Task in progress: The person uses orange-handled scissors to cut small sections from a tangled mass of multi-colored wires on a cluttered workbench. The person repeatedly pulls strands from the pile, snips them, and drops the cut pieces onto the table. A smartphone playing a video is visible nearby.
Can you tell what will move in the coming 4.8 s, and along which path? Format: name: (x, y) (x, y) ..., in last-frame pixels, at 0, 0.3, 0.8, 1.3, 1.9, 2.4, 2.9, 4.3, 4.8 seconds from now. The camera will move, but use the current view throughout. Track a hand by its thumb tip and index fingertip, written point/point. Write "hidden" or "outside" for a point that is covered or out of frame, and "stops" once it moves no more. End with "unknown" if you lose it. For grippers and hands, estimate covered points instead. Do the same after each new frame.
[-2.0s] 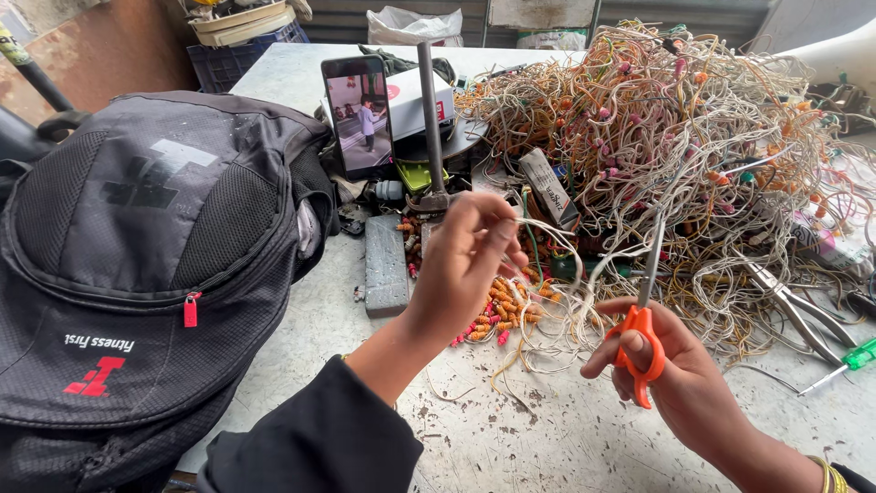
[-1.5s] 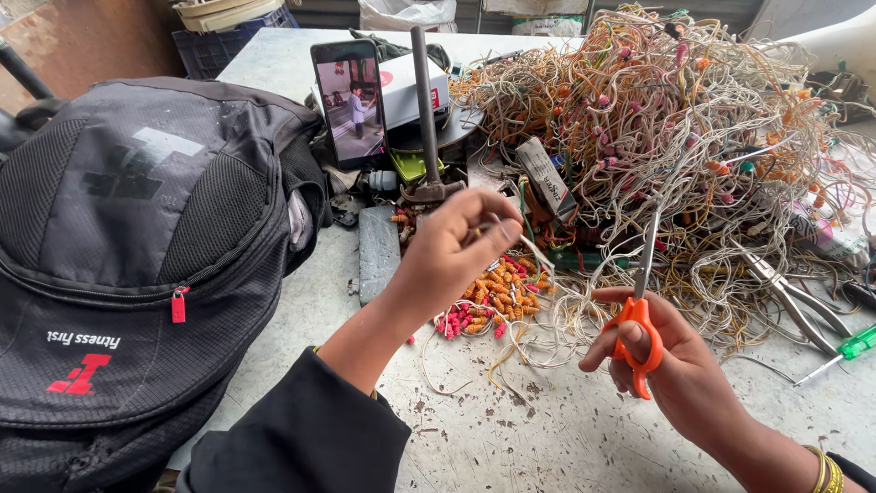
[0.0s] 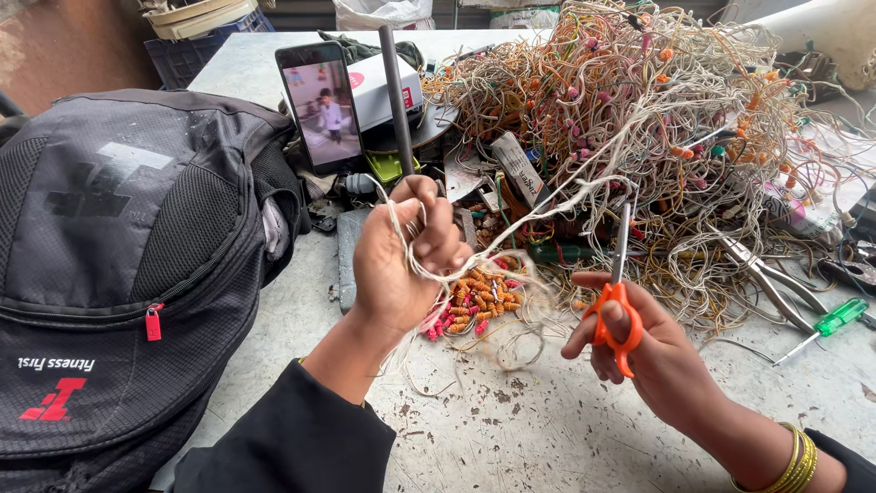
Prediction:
left hand: (411, 199)/(430, 202) (426, 220)/(449, 193) (501, 290)/(520, 287) (491, 295)/(501, 291) (500, 293)/(503, 290) (511, 320)/(514, 311) (539, 332)/(538, 318) (525, 298)/(532, 289) (502, 275)/(503, 265)
right hand: (617, 301)/(579, 281) (589, 316)/(557, 289) (580, 323)/(548, 291) (582, 323)/(550, 292) (577, 326)/(546, 292) (572, 330)/(541, 298) (567, 339)/(541, 320) (569, 350)/(541, 327) (568, 387)/(529, 365)

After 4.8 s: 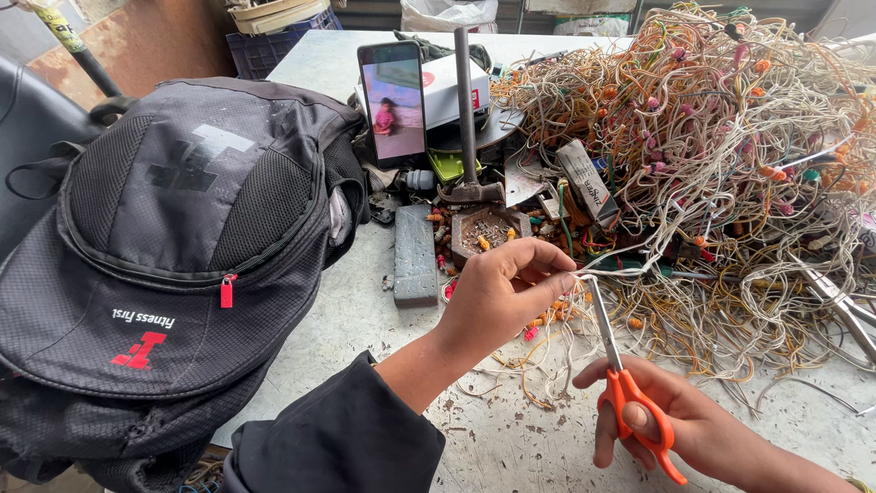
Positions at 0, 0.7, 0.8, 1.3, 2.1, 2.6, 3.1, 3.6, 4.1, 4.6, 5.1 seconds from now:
left hand: (569, 280)/(570, 270) (573, 284)/(571, 275) (572, 282)/(570, 273) (592, 310)/(590, 297) (597, 315)/(598, 306) (595, 308)/(596, 301) (548, 268)/(549, 261) (577, 292)/(590, 265) (601, 313)/(609, 302) (605, 365)/(608, 360) (645, 256)/(650, 216)
right hand: (630, 401)/(584, 375) (627, 403)/(581, 384) (629, 406)/(580, 390) (645, 387)/(590, 386) (644, 378)/(594, 386) (636, 387)/(605, 388) (699, 338)/(650, 332) (708, 313)/(662, 303) (685, 311)/(635, 293) (683, 328)/(656, 323) (625, 364)/(625, 358)

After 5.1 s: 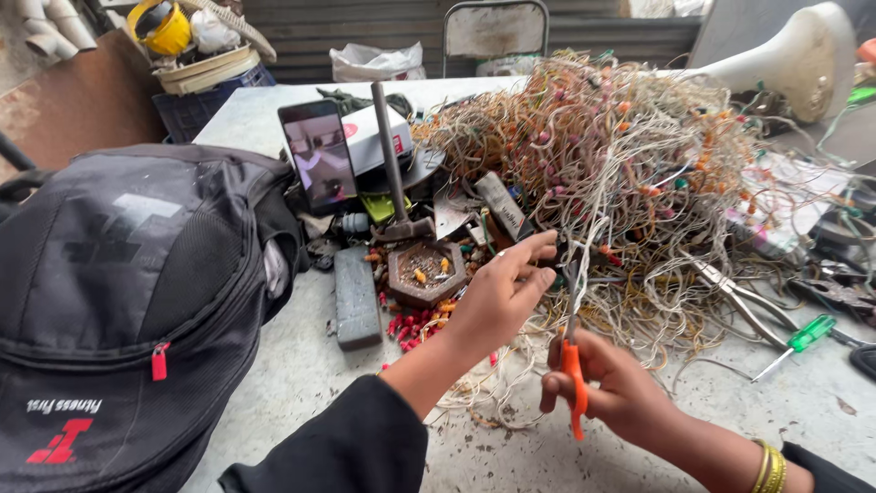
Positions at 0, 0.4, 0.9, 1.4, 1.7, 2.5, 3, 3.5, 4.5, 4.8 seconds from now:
left hand: (552, 275)/(553, 239) (569, 251)/(571, 244) (552, 272)/(552, 263) (536, 267)/(535, 263) (536, 270)/(537, 265) (542, 278)/(544, 277) (514, 249)/(516, 234) (583, 291)/(544, 232) (562, 231)/(572, 222) (595, 318)/(609, 304)
right hand: (550, 376)/(553, 370) (564, 361)/(558, 344) (559, 365)/(550, 350) (557, 360)/(548, 362) (577, 350)/(550, 368) (577, 337)/(551, 354) (537, 436)/(542, 390) (550, 489)/(535, 454) (586, 365)/(576, 334) (615, 326)/(591, 315)

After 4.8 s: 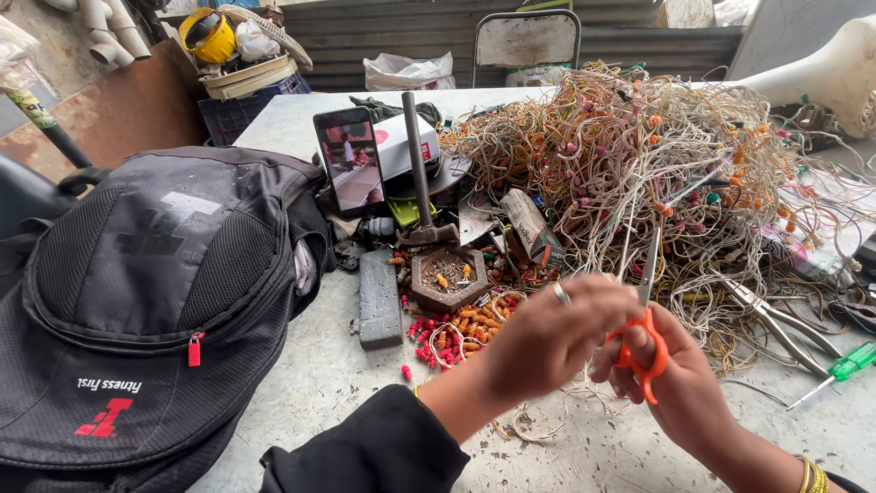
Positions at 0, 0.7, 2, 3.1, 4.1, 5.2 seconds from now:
left hand: (618, 324)/(633, 311) (580, 308)/(590, 297) (581, 324)/(594, 304) (541, 282)/(552, 258) (558, 298)/(560, 282) (491, 244)/(502, 249)
right hand: (640, 334)/(615, 322) (605, 341)/(586, 323) (593, 365)/(588, 356) (583, 385)/(568, 394) (584, 377)/(578, 389) (652, 329)/(634, 310)

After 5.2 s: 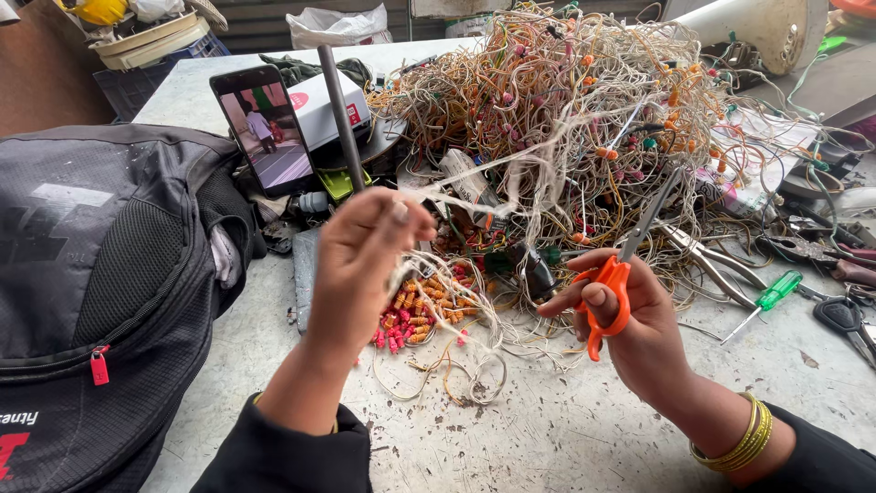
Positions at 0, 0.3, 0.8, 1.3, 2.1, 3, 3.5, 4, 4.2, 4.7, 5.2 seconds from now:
left hand: (414, 212)/(430, 217) (309, 245)/(323, 199) (471, 368)/(461, 332) (406, 280)/(411, 275) (414, 283)/(415, 246) (497, 364)/(501, 333) (454, 303)/(454, 293) (462, 304)/(459, 294) (469, 309)/(464, 300) (488, 329)/(479, 314) (483, 323)/(479, 309)
right hand: (592, 287)/(576, 269) (564, 302)/(545, 282) (535, 320)/(527, 293) (560, 296)/(548, 272) (547, 325)/(534, 309) (531, 373)/(532, 372) (534, 349)/(519, 314) (522, 420)/(504, 403) (529, 410)/(507, 397) (529, 403)/(505, 390) (530, 400)/(506, 391)

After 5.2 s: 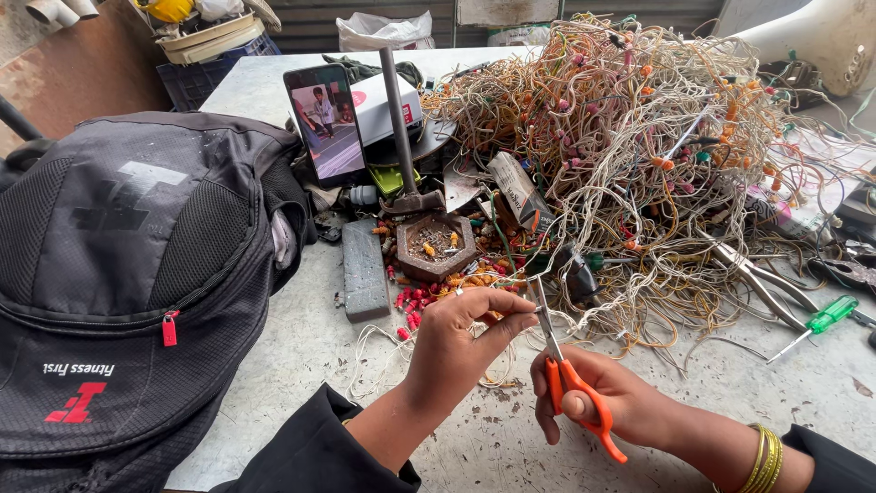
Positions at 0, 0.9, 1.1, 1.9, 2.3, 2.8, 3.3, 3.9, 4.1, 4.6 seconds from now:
left hand: (530, 321)/(526, 307) (535, 324)/(553, 322) (406, 266)/(429, 268) (417, 264)/(437, 241) (528, 358)/(520, 328) (532, 351)/(533, 339) (544, 360)/(533, 346) (528, 327)/(523, 323) (530, 332)/(532, 322) (530, 335)/(537, 325)
right hand: (573, 399)/(544, 391) outside/(521, 437) outside/(517, 431) (551, 357)/(538, 327) (558, 346)/(544, 322) (557, 340)/(549, 310) (563, 337)/(556, 305) (564, 346)/(561, 305) (562, 348)/(557, 308) (554, 356)/(553, 317)

